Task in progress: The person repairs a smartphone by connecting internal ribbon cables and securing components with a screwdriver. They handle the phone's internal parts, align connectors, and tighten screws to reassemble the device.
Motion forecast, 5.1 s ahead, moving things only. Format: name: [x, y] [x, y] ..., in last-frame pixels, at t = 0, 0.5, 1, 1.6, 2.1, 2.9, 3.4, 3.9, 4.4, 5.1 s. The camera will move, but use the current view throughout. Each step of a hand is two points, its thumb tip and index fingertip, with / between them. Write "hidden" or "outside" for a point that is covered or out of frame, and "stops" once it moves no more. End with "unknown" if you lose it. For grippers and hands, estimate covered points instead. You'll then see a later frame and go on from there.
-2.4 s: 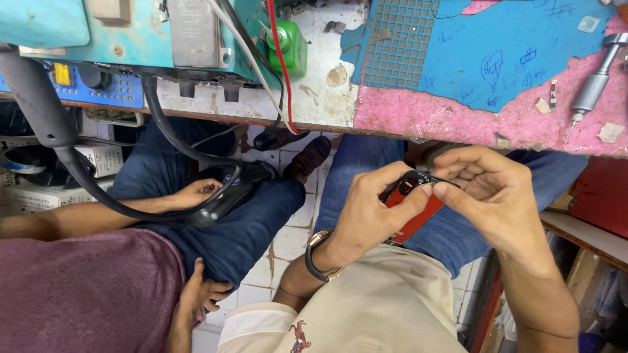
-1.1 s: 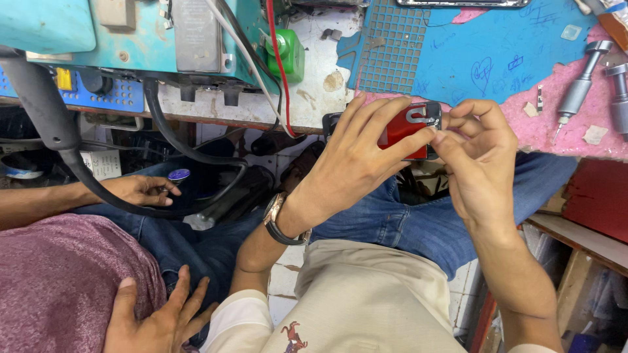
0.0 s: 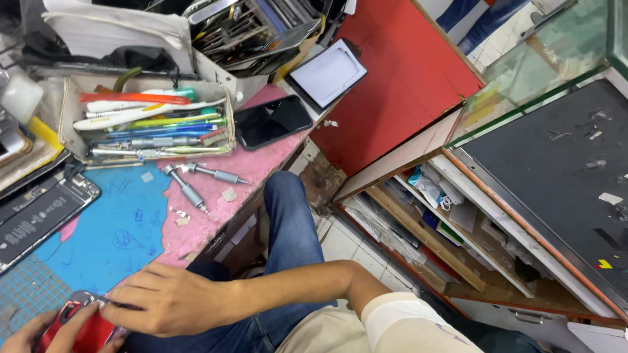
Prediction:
red-backed phone display assembly: [74, 333] [81, 344] outside outside outside outside outside outside outside outside
grey precision screwdriver: [188, 190] [188, 190] [188, 190] [188, 190] [188, 190] [188, 190] [188, 190] [172, 186] [168, 216] [145, 234]
grey precision screwdriver: [220, 175] [220, 175] [220, 175] [220, 175] [220, 175] [220, 175] [220, 175] [220, 175] [220, 175] [203, 174]
left hand: [131, 320]/[98, 280] [118, 347]/[90, 322] outside outside/[64, 335] outside/[60, 333] outside/[54, 330] outside/[58, 328] outside/[63, 333] outside/[54, 342] outside/[60, 344]
right hand: [132, 320]/[105, 306] [137, 322]/[114, 309] [112, 343]/[80, 348] [114, 323]/[89, 323] [115, 330]/[104, 326] [103, 326]/[93, 317] [115, 316]/[99, 316] [146, 213]/[127, 191] [149, 228]/[136, 222] [184, 204]/[176, 193]

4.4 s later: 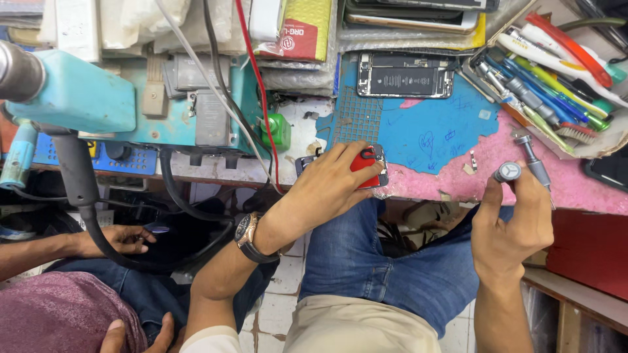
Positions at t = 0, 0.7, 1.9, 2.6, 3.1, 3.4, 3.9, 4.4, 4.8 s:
grey precision screwdriver: [504, 178] [491, 173] stops
grey precision screwdriver: [536, 167] [532, 173] [421, 116] [450, 153] [442, 151] [436, 150] [433, 151] [432, 154] [399, 152]
right hand: [500, 175]/[516, 167] [524, 185]/[538, 174] [401, 123]/[428, 110] [432, 158]/[480, 136] [425, 156]/[464, 139] [420, 152]/[458, 141] [416, 152]/[455, 140] [411, 155]/[445, 141] [380, 165]/[383, 135]

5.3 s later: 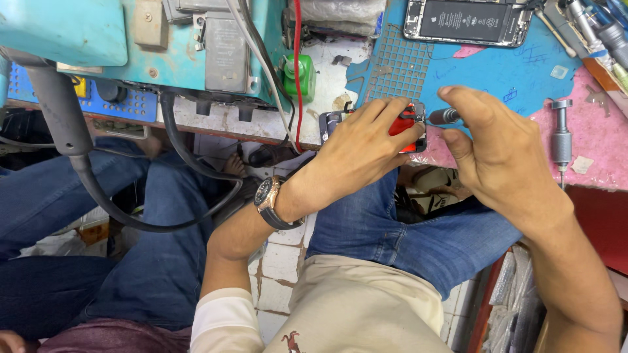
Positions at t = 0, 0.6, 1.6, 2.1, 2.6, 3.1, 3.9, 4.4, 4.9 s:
red-backed phone display assembly: [390, 127] [391, 127] [391, 127] [391, 127] [387, 125] [386, 126] [385, 125] [385, 125] [368, 131]
grey precision screwdriver: [446, 117] [448, 114] [463, 70] [511, 92] [484, 110] [484, 108] [483, 110] [482, 110] [488, 119]
left hand: [406, 159]/[418, 128] [406, 159]/[420, 127] [405, 162]/[421, 129] [410, 148]/[420, 127] [414, 145]/[418, 126] [415, 143]/[414, 127] [416, 142]/[414, 126] [416, 142]/[414, 125] [416, 165]/[410, 128]
right hand: [443, 129]/[452, 94] [449, 118]/[458, 78] [453, 73]/[487, 66] [489, 108]/[553, 77] [470, 111]/[525, 79] [470, 109]/[525, 80] [466, 115]/[521, 85] [467, 117]/[523, 85] [466, 124]/[542, 95]

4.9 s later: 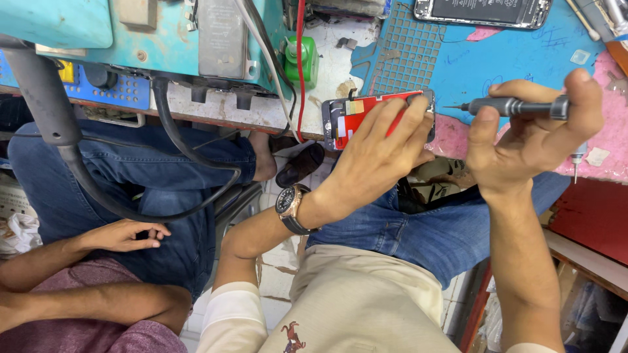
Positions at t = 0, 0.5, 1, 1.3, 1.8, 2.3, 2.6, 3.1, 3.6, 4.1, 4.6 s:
grey precision screwdriver: [507, 107] [487, 111] [478, 108] [476, 106] [456, 114] [455, 112] [451, 117] [450, 115] [513, 80] [488, 58] [525, 89]
left hand: [427, 155]/[423, 116] [418, 151]/[423, 129] [426, 155]/[427, 128] [425, 154]/[421, 124] [424, 155]/[426, 121] [422, 155]/[425, 121] [423, 155]/[424, 121] [421, 155]/[421, 125] [404, 150]/[422, 121] [403, 143]/[419, 115] [422, 136]/[425, 114]
right hand: [482, 112]/[570, 82] [463, 117]/[531, 85] [458, 114]/[515, 81] [455, 111]/[510, 78] [458, 127]/[475, 91] [464, 123]/[473, 91] [448, 122]/[470, 92] [433, 121]/[466, 89] [476, 94]/[544, 68] [463, 68]/[519, 50] [498, 112]/[588, 71]

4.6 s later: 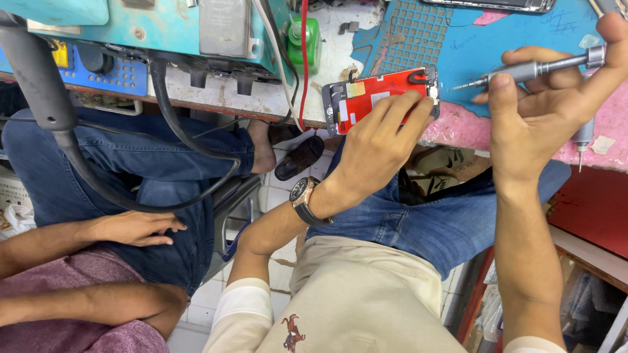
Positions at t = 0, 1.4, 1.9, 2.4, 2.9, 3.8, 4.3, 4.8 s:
grey precision screwdriver: [528, 72] [507, 78] [517, 88] [501, 89] [486, 90] [465, 94] [465, 99] [474, 96]
left hand: [422, 122]/[425, 99] [432, 108]/[427, 98] [430, 121]/[427, 100] [426, 121]/[419, 103] [425, 120]/[418, 102] stops
right hand: [500, 96]/[594, 50] [481, 100]/[555, 54] [480, 100]/[582, 65] [468, 97]/[553, 68] [456, 98]/[523, 69] [470, 100]/[494, 63] [449, 104]/[492, 74] [447, 102]/[503, 79]

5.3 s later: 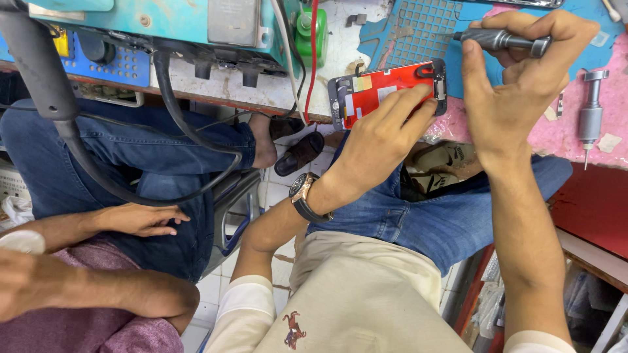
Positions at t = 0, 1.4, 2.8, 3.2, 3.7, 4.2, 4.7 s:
grey precision screwdriver: [496, 40] [507, 96] [469, 89] [464, 92] [454, 98] [457, 95] [497, 44]
left hand: [424, 122]/[429, 101] [426, 122]/[419, 105] stops
right hand: [477, 53]/[528, 39] [473, 98]/[546, 87] [441, 107]/[487, 64] [463, 103]/[479, 71] [443, 110]/[471, 88] [441, 104]/[466, 84] [474, 56]/[530, 45]

